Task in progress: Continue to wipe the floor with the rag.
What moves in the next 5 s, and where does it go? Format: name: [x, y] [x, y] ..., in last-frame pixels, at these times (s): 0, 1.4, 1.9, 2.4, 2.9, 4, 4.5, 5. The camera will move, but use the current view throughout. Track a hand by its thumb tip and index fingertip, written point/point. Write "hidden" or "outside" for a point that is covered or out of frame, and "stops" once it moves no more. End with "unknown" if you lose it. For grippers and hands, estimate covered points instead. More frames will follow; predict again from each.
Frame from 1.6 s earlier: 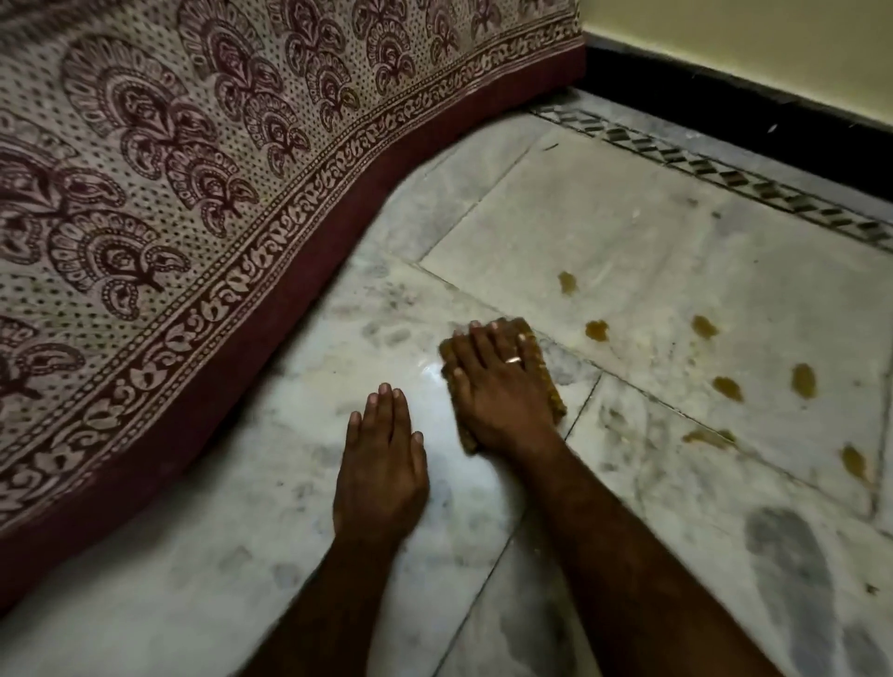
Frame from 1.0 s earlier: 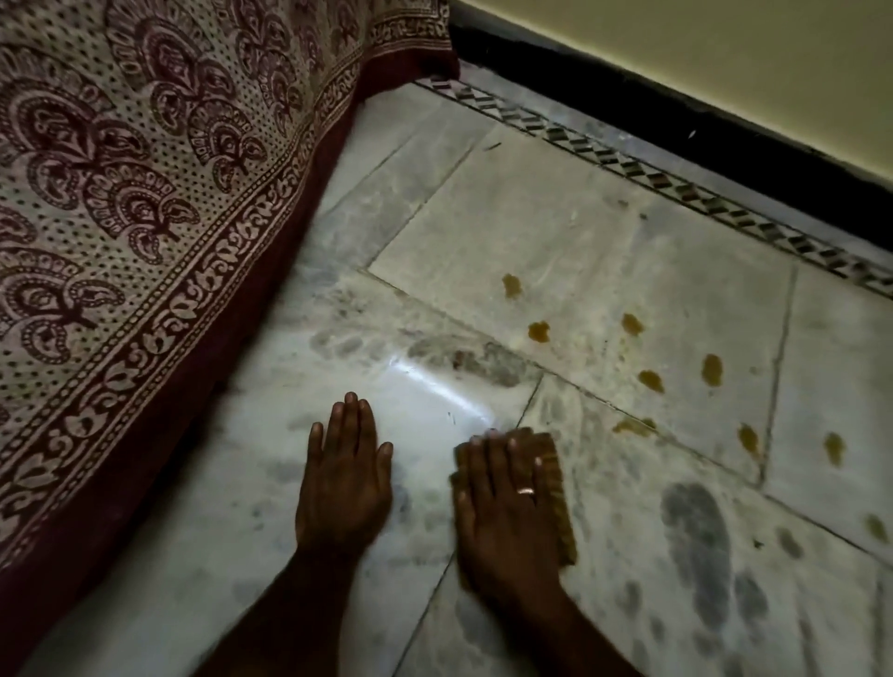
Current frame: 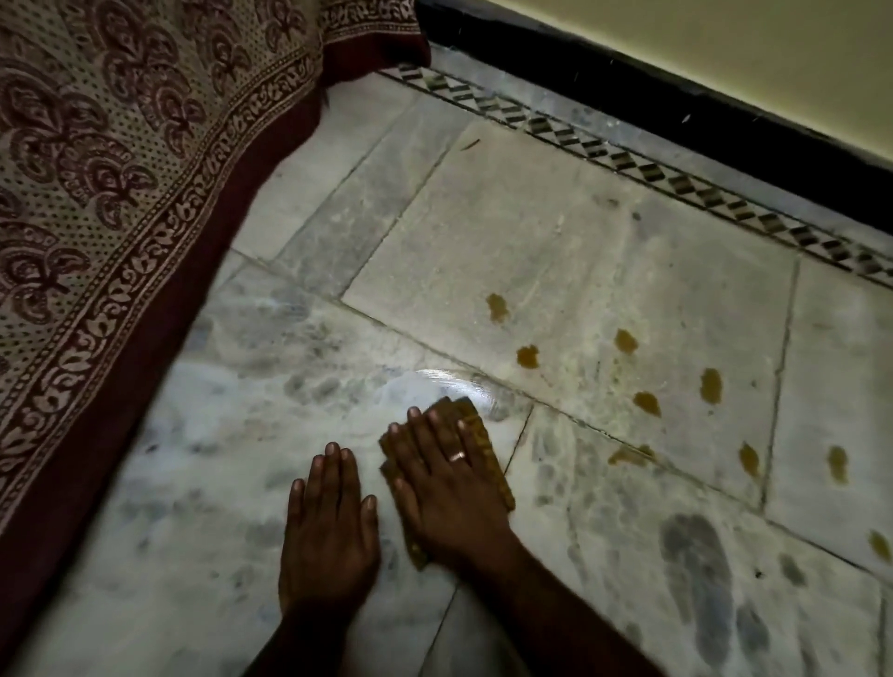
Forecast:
yellow patterned rag: [446, 477] [514, 434] [550, 411] [565, 316] [558, 329] [698, 479] [652, 444] [633, 531]
left hand: [360, 501]/[335, 458] [452, 411]/[429, 384] [454, 405]/[428, 367] [456, 395]/[422, 367] [498, 402]/[477, 363] [527, 394]/[512, 351] [529, 397]/[515, 355] [551, 477]/[539, 427]
right hand: [402, 472]/[402, 423] [468, 419]/[474, 387] [510, 412]/[520, 363] [536, 309]/[540, 275] [528, 320]/[528, 288] [664, 467]/[678, 423] [618, 432]/[621, 389] [586, 533]/[585, 478]

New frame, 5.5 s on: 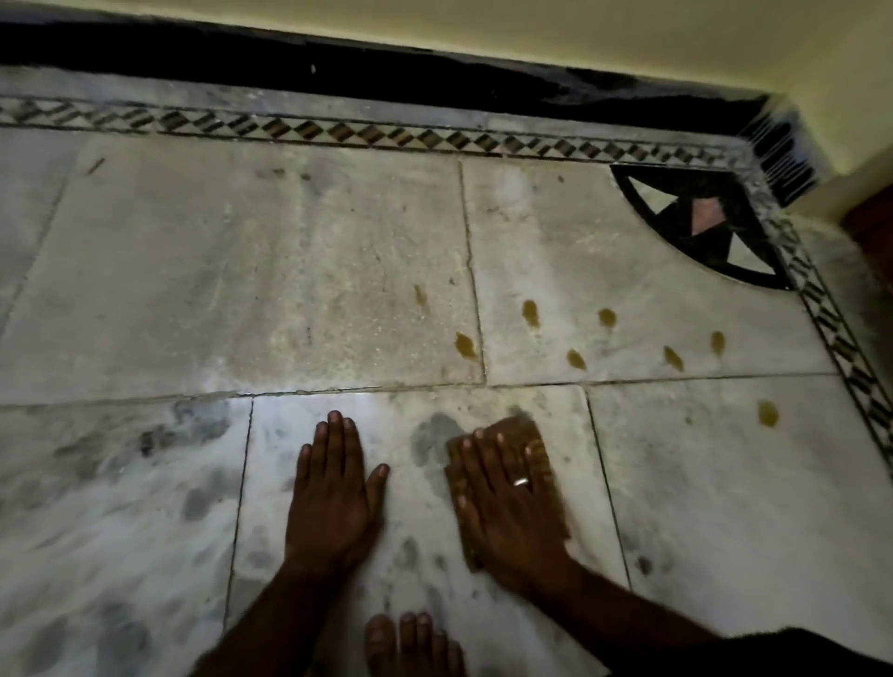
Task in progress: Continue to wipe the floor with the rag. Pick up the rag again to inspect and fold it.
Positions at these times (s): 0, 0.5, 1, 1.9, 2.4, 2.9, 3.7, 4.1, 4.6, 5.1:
yellow patterned rag: [507, 489] [567, 449] [531, 507] [501, 436] [497, 451] [508, 444] [485, 364] [526, 329] [496, 341] [450, 391]
left hand: [380, 463]/[348, 425] [410, 458]/[390, 413] [410, 448]/[396, 408] [474, 441]/[466, 421] [478, 413]/[496, 396] [448, 350]/[520, 389] [456, 331]/[473, 337] [546, 350]/[527, 310] [462, 243]/[459, 233] [419, 330]/[422, 345]
right hand: [469, 494]/[471, 443] [541, 440]/[546, 404] [488, 505]/[497, 452] [490, 451]/[495, 452] [483, 386]/[479, 395] [545, 348]/[542, 357] [512, 347]/[521, 307] [544, 297]/[545, 270] [556, 324]/[591, 236] [534, 375]/[514, 359]

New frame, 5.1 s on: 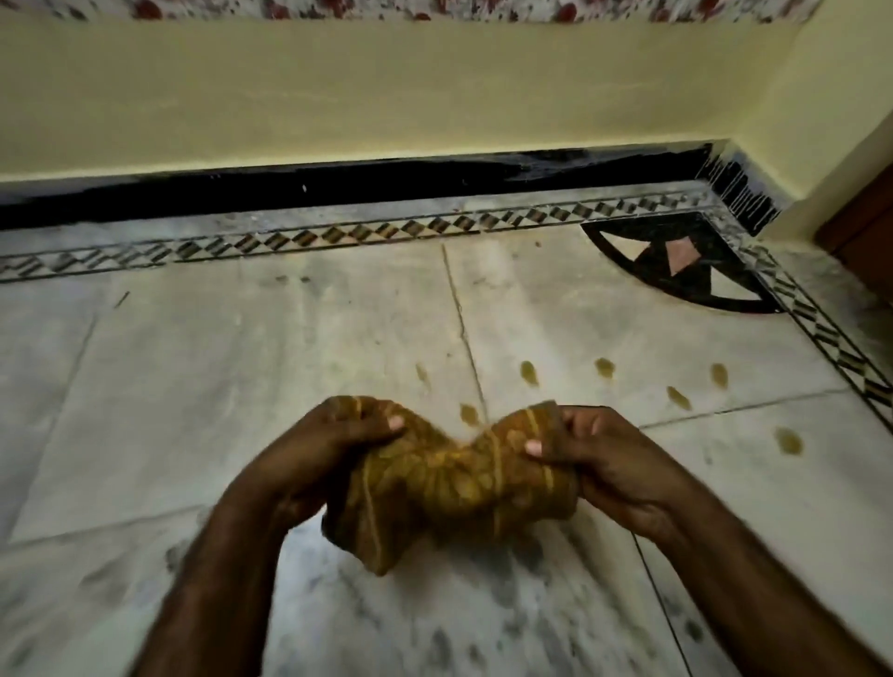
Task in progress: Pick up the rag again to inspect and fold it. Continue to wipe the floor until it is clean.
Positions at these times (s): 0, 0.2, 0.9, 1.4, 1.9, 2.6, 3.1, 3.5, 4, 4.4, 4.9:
yellow patterned rag: [449, 475] [458, 440] [483, 422] [489, 428] [442, 455] [441, 458] [438, 491] [435, 497] [428, 410] [432, 465] [481, 365]
left hand: [412, 420]/[418, 432] [387, 438]/[408, 415] [407, 436]/[395, 430] [443, 490]/[493, 417] [432, 435]/[434, 409] [429, 491]/[399, 454] [388, 504]/[381, 490] [371, 466]/[357, 435] [366, 471]/[347, 435] [369, 468]/[347, 435] [388, 411]/[365, 381]
right hand: [527, 447]/[507, 433] [555, 425]/[533, 386] [561, 400]/[559, 369] [556, 358]/[551, 341] [457, 493]/[448, 462] [478, 529]/[445, 484] [411, 517]/[411, 471] [415, 517]/[418, 461] [413, 421]/[412, 380] [408, 485]/[407, 437] [468, 372]/[471, 337]

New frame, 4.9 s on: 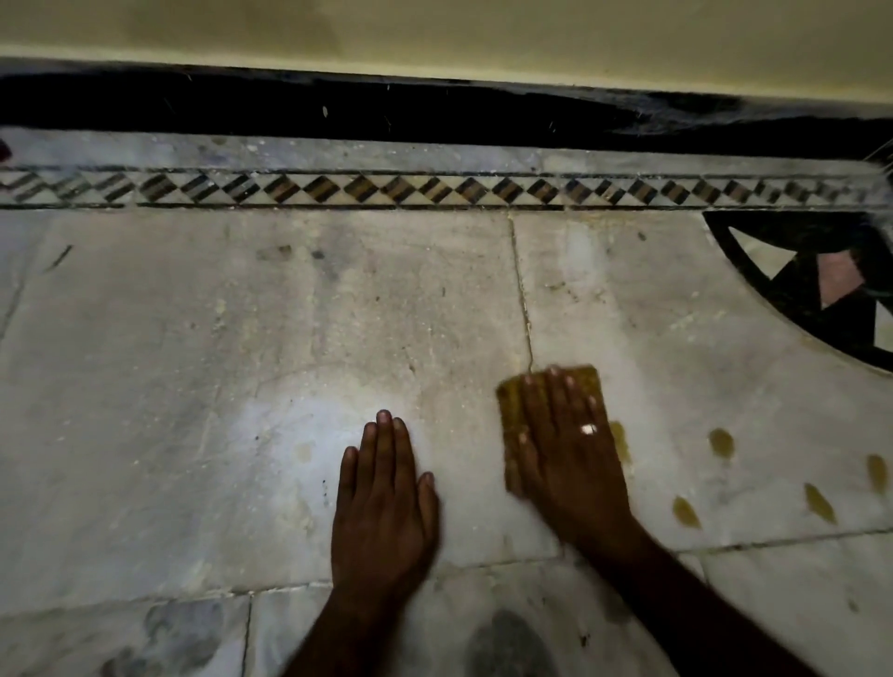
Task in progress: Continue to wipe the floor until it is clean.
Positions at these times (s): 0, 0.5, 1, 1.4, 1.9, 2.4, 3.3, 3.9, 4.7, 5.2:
yellow patterned rag: [555, 426] [475, 358] [516, 493] [661, 479] [661, 471] [689, 512] [779, 465] [802, 525] [888, 590] [830, 467]
left hand: [421, 476]/[392, 424] [402, 471]/[367, 428] [448, 503]/[433, 450] [534, 509]/[518, 452] [534, 514]/[521, 455] [611, 478]/[593, 427] [638, 458]/[619, 405] [673, 489]/[664, 429] [761, 462]/[736, 409] [752, 459]/[742, 412]
right hand: [535, 430]/[546, 381] [457, 359]/[451, 320] [483, 494]/[483, 439] [641, 475]/[657, 429] [638, 471]/[648, 420] [660, 515]/[665, 462] [759, 461]/[776, 418] [778, 516]/[796, 471] [862, 576]/outside [806, 463]/[811, 419]

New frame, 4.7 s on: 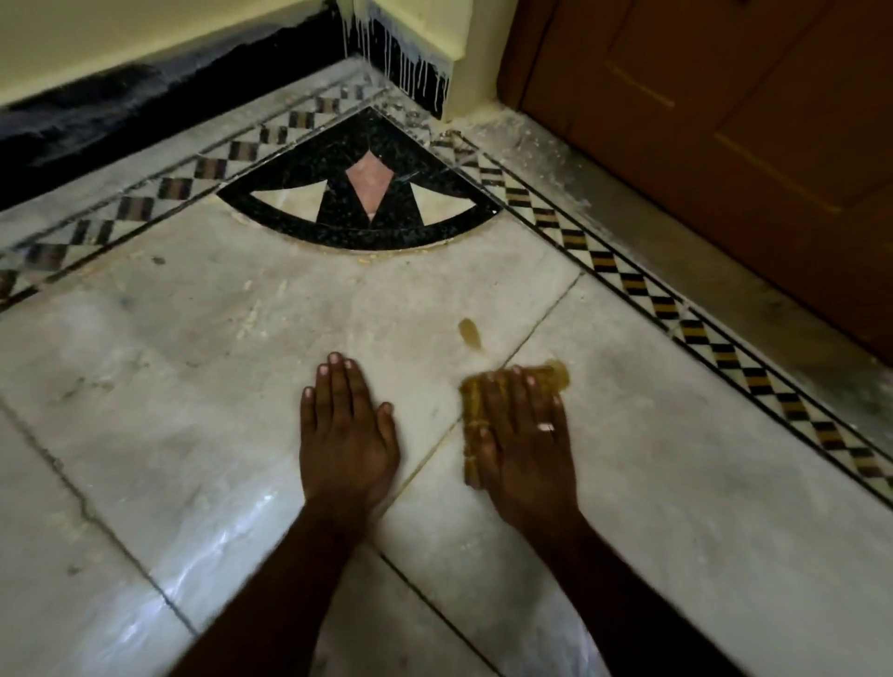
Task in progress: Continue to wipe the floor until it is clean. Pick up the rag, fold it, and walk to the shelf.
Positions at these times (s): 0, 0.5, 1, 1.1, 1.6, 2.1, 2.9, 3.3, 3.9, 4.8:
yellow patterned rag: [511, 426] [433, 360] [530, 428] [465, 409] [566, 343] [458, 478] [290, 585] outside outside outside
left hand: [376, 404]/[339, 369] [373, 405]/[347, 368] [375, 403]/[343, 365] [370, 406]/[341, 366] [364, 401]/[331, 368] [375, 406]/[352, 369] [245, 542]/[302, 509] outside/[59, 538] outside unknown
right hand: [492, 430]/[502, 381] [414, 373]/[401, 330] [502, 431]/[516, 385] [435, 409]/[435, 367] [541, 347]/[553, 306] [400, 509]/[429, 442] [260, 520]/[267, 449] outside unknown

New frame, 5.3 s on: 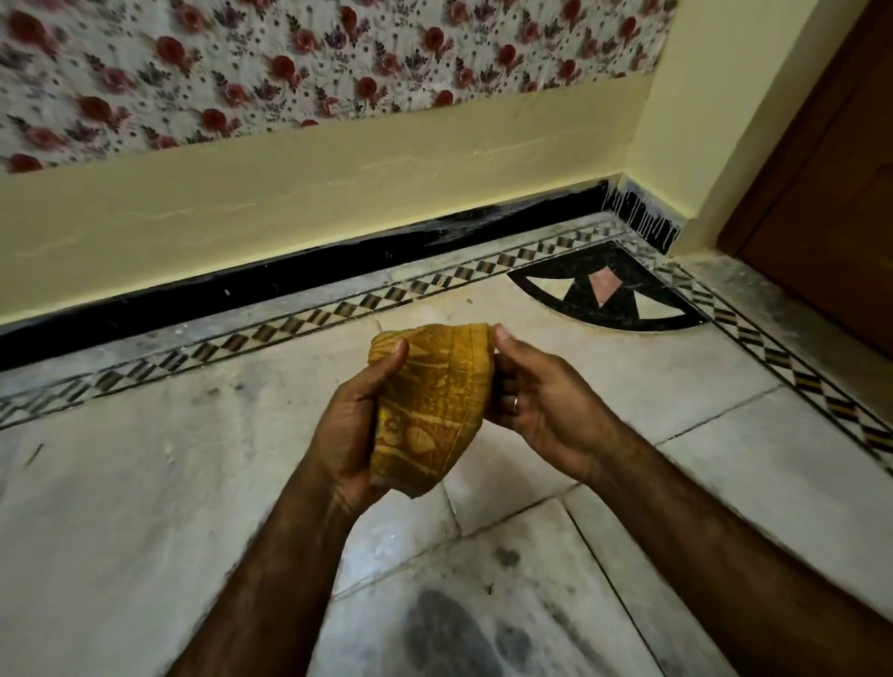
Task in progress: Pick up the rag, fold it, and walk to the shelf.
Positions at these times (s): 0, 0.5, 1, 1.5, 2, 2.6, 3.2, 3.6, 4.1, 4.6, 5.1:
yellow patterned rag: [430, 402] [433, 365] [462, 313] [473, 340] [462, 211] hidden hidden hidden hidden hidden hidden
left hand: [408, 350]/[441, 351] [432, 350]/[415, 340] [453, 344]/[431, 252] [463, 369]/[450, 297] [453, 226]/[437, 172] unknown
right hand: [494, 338]/[460, 362] [483, 362]/[487, 336] [497, 307]/[517, 230] [497, 381]/[502, 282] [489, 247]/[497, 162] unknown

